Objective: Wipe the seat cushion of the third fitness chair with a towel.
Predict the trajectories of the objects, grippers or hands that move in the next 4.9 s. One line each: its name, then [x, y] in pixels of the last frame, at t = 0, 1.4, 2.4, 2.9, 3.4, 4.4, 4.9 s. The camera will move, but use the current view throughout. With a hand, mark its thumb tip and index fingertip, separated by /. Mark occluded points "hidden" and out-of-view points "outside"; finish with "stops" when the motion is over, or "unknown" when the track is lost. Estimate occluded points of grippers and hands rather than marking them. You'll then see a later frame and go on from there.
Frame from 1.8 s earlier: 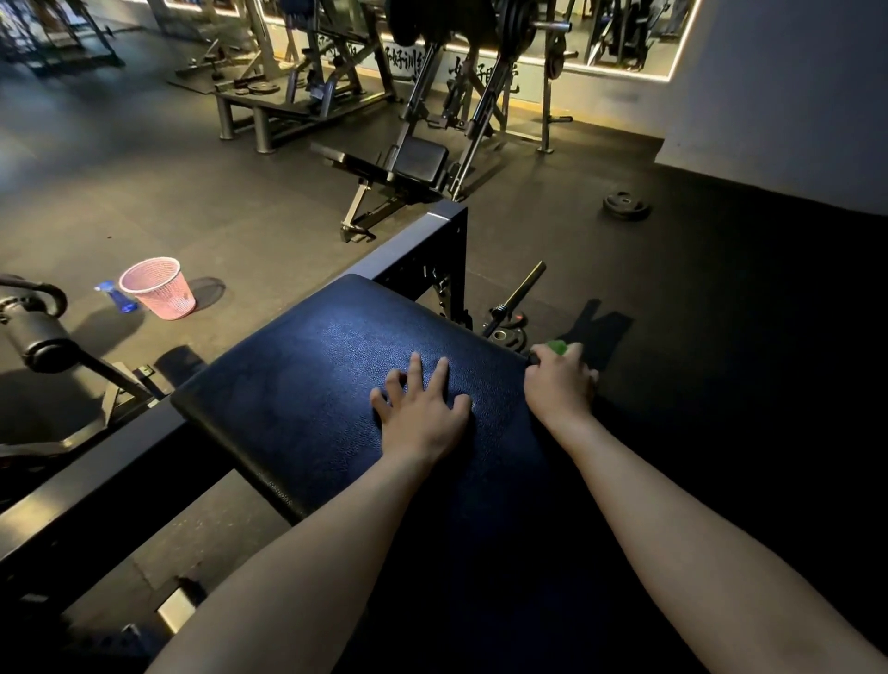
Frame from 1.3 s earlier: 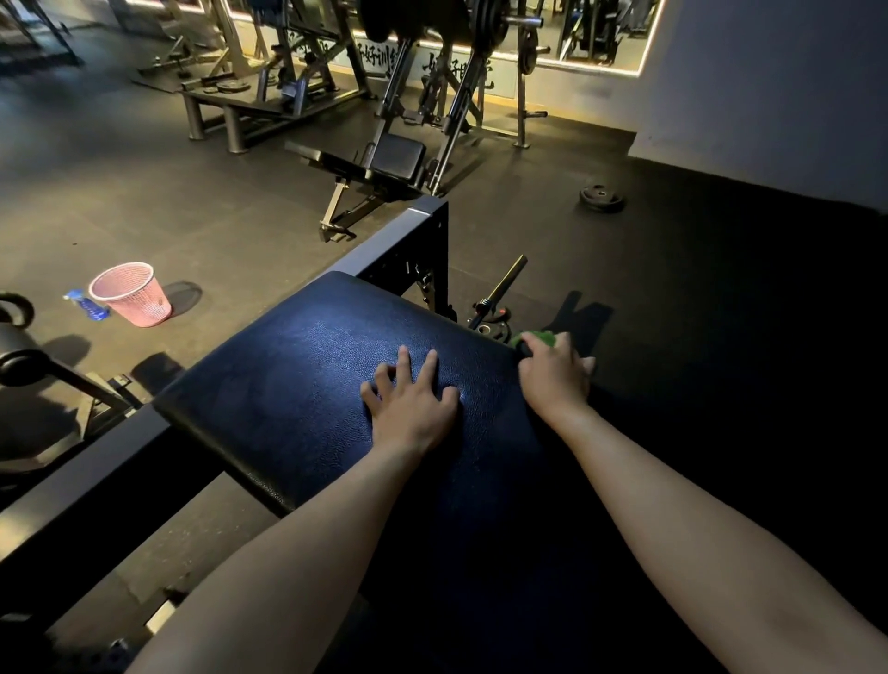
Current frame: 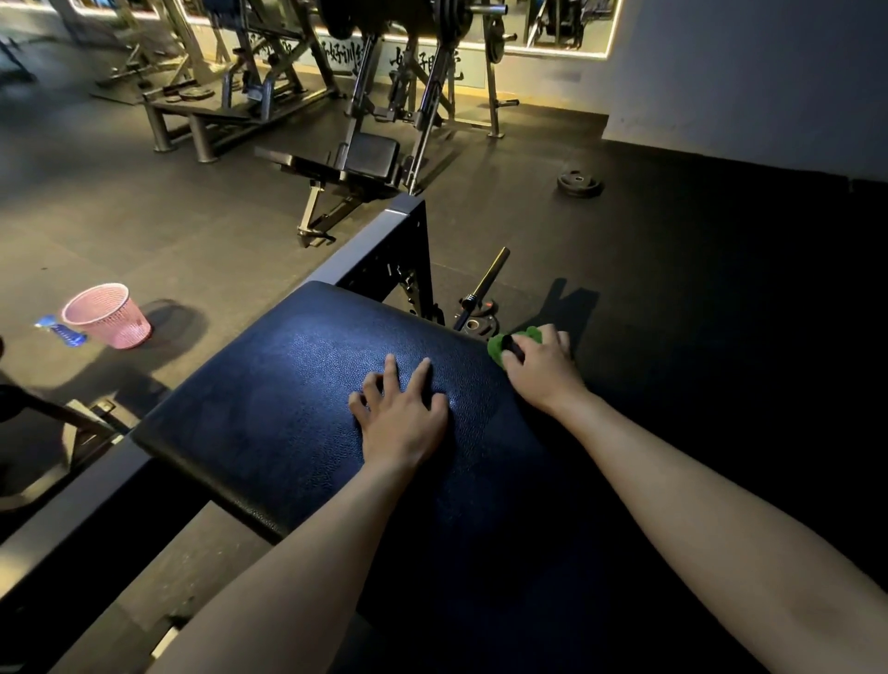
green and dark gray towel: [512, 345] [531, 361] [395, 497] [380, 537] [411, 426] [383, 568] [380, 607]
left hand: [437, 391]/[426, 358] [442, 419]/[430, 383] [363, 513]/[343, 475] [352, 564]/[325, 516] [346, 560]/[327, 509] [311, 575]/[322, 518] [312, 612]/[321, 533]
right hand: [509, 355]/[513, 341] [543, 376]/[531, 355] [407, 520]/[380, 493] [390, 553]/[372, 521] [429, 434]/[416, 410] [369, 607]/[368, 557] [385, 654]/[374, 598]

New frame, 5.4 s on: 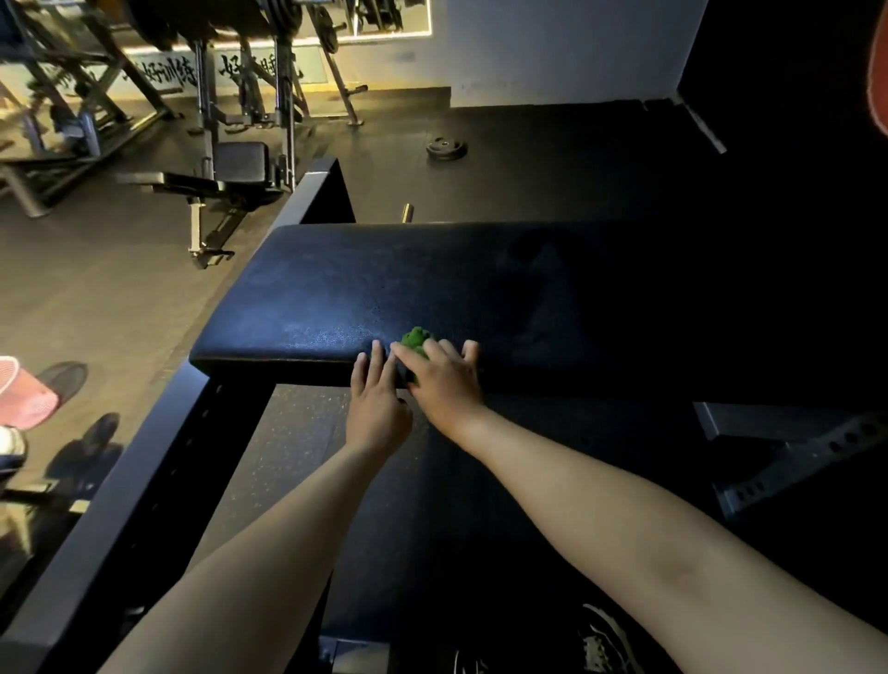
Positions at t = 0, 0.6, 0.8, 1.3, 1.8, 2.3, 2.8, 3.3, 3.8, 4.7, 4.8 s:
green and dark gray towel: [413, 347] [531, 369] [470, 352] [549, 371] [526, 348] [422, 366] [464, 361] [472, 384] [467, 347] [540, 294] [539, 294]
left hand: [392, 400]/[388, 342] [443, 406]/[426, 344] [430, 403]/[424, 342] [458, 409]/[455, 347] [445, 399]/[437, 341] [420, 372]/[404, 364] [480, 343]/[448, 356] [493, 377]/[469, 385] [479, 358]/[452, 349] [561, 304]/[562, 271] [557, 305]/[558, 274]
right hand: [409, 380]/[398, 347] [543, 398]/[544, 363] [463, 390]/[464, 355] [555, 390]/[537, 359] [534, 356]/[515, 353] [417, 374]/[407, 343] [485, 357]/[451, 331] [546, 342]/[523, 347] [562, 340]/[543, 345] [555, 273]/[535, 267] [558, 274]/[537, 270]

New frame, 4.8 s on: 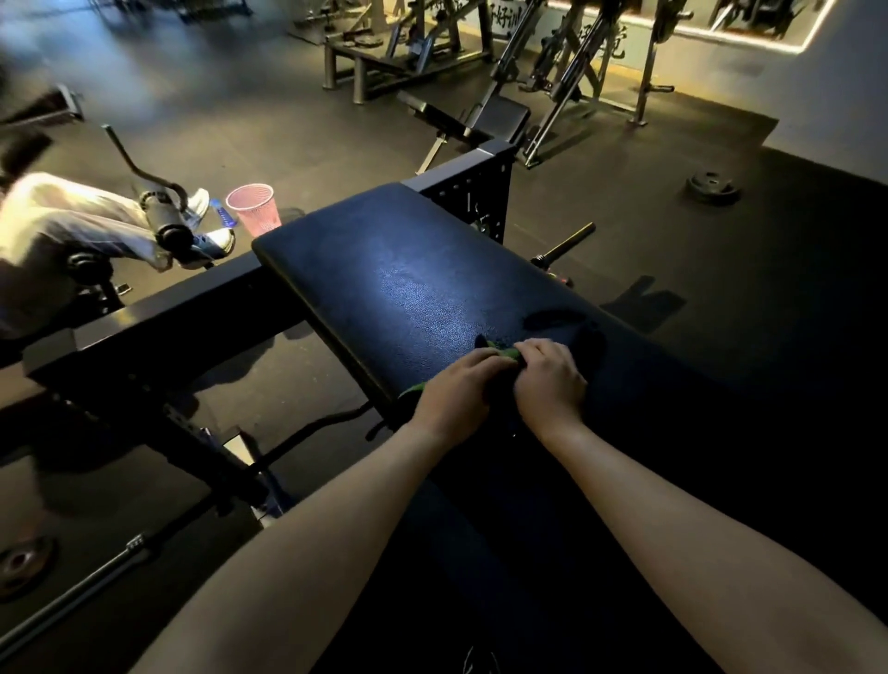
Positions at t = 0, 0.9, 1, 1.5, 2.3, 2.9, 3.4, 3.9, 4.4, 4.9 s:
green and dark gray towel: [488, 368] [443, 364] [424, 370] [439, 351] [474, 312] [460, 311] [569, 307] [508, 269] [541, 280] [547, 288]
left hand: [490, 390]/[516, 363] [428, 352]/[420, 323] [395, 358]/[390, 331] [432, 366]/[392, 340] [452, 342]/[427, 313] [450, 342]/[431, 311] [498, 332]/[480, 304] [508, 315]/[487, 286] stops
right hand: [529, 365]/[519, 347] [451, 387]/[439, 355] [456, 383]/[432, 358] [469, 360]/[449, 339] [482, 328]/[469, 312] [466, 327]/[455, 317] [590, 297]/[579, 285] [522, 273]/[513, 264] [553, 277]/[544, 273] [559, 279]/[562, 279]

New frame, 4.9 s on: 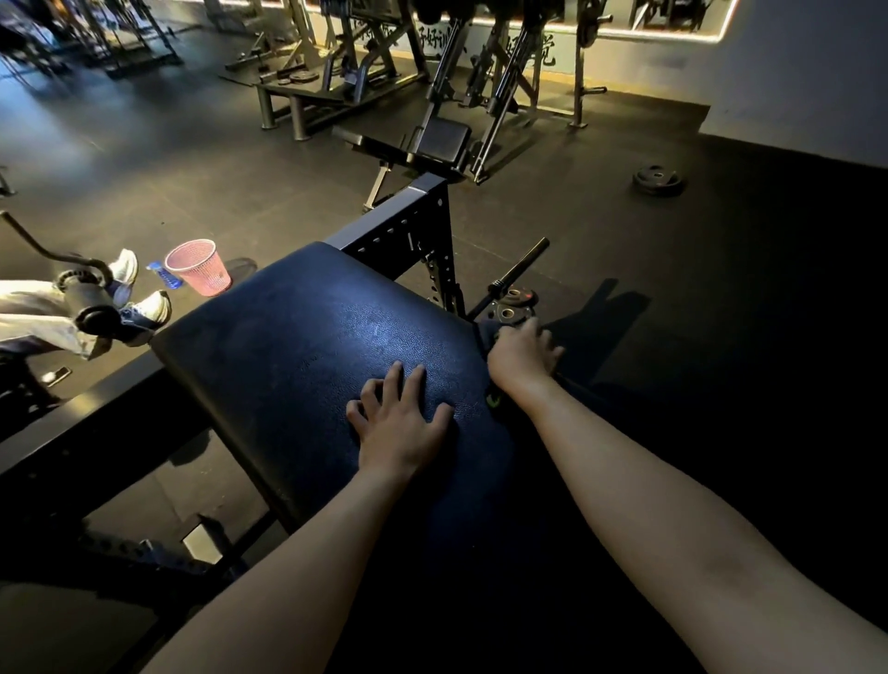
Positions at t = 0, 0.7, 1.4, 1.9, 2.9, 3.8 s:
green and dark gray towel: [493, 350] [488, 347] [456, 428] [345, 482] [212, 522] [249, 478]
left hand: [444, 401]/[420, 364] [446, 404]/[425, 367] [450, 432]/[441, 421] [295, 434]/[296, 431] [183, 502]/[210, 506] [244, 498]/[258, 447]
right hand: [503, 340]/[508, 336] [501, 354]/[492, 342] [475, 437]/[451, 362] [404, 445]/[370, 398] [220, 524]/[226, 514] [239, 485]/[251, 451]

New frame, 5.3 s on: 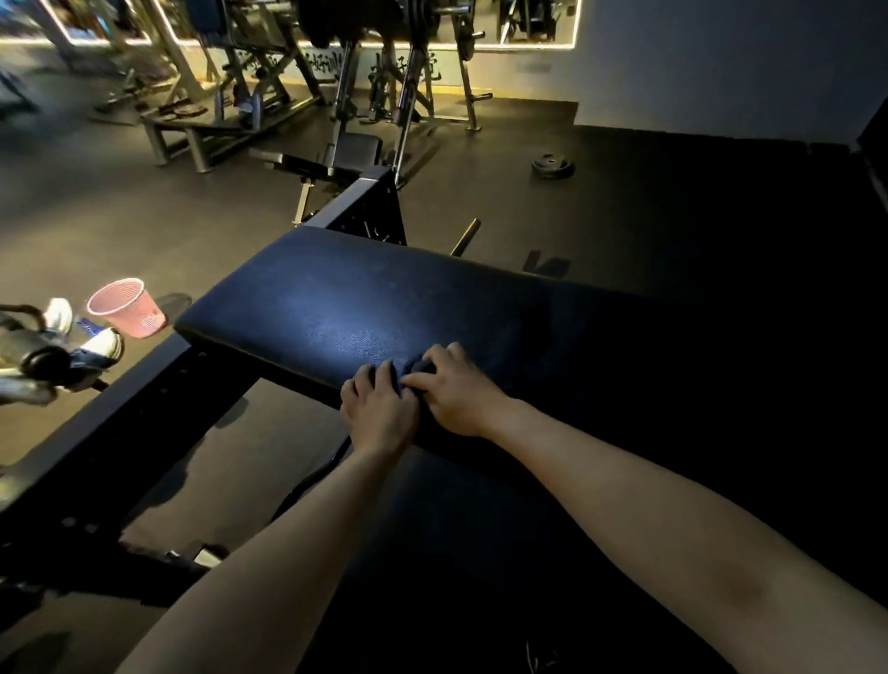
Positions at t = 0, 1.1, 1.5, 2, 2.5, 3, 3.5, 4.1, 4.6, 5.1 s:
green and dark gray towel: [420, 378] [450, 319] [427, 381] [536, 326] [466, 424] [460, 437] [466, 434] [469, 413] [527, 334] [556, 280]
left hand: [403, 386]/[387, 362] [409, 377]/[378, 360] [426, 412]/[390, 392] [442, 419]/[398, 401] [448, 438]/[405, 408] [426, 483]/[415, 418] [436, 489]/[421, 422] [429, 432]/[415, 418] [481, 406]/[449, 379] [512, 364]/[476, 341]
right hand: [417, 390]/[402, 379] [455, 326]/[434, 317] [440, 388]/[415, 379] [546, 338]/[523, 321] [475, 441]/[451, 428] [473, 452]/[444, 438] [471, 449]/[444, 433] [470, 428]/[456, 419] [532, 342]/[509, 333] [564, 286]/[539, 276]

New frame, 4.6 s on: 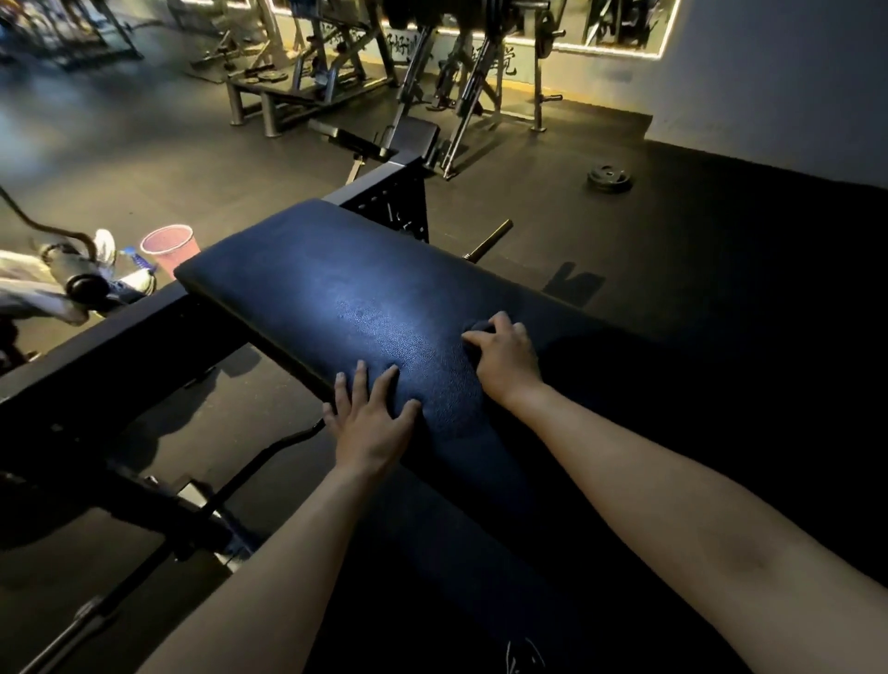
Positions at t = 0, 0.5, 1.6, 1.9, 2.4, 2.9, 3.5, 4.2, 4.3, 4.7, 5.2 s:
green and dark gray towel: [479, 338] [529, 290] [527, 291] [534, 296] [563, 290] [511, 317] [486, 323] [468, 316] [482, 287] [370, 356] [546, 308]
left hand: [414, 399]/[393, 367] [456, 364]/[430, 336] [488, 351]/[456, 324] [488, 351]/[456, 323] [487, 352]/[456, 323] [488, 351]/[455, 322] [487, 350]/[455, 322] [461, 357]/[433, 323] [423, 359]/[391, 329] [394, 377]/[342, 353] [417, 373]/[388, 349]
right hand: [480, 347]/[462, 334] [535, 298]/[514, 284] [535, 295]/[515, 280] [545, 306]/[527, 296] [560, 292]/[553, 285] [516, 320]/[499, 310] [490, 331]/[472, 328] [476, 310]/[458, 305] [488, 294]/[474, 278] [382, 344]/[356, 343] [571, 324]/[553, 296]

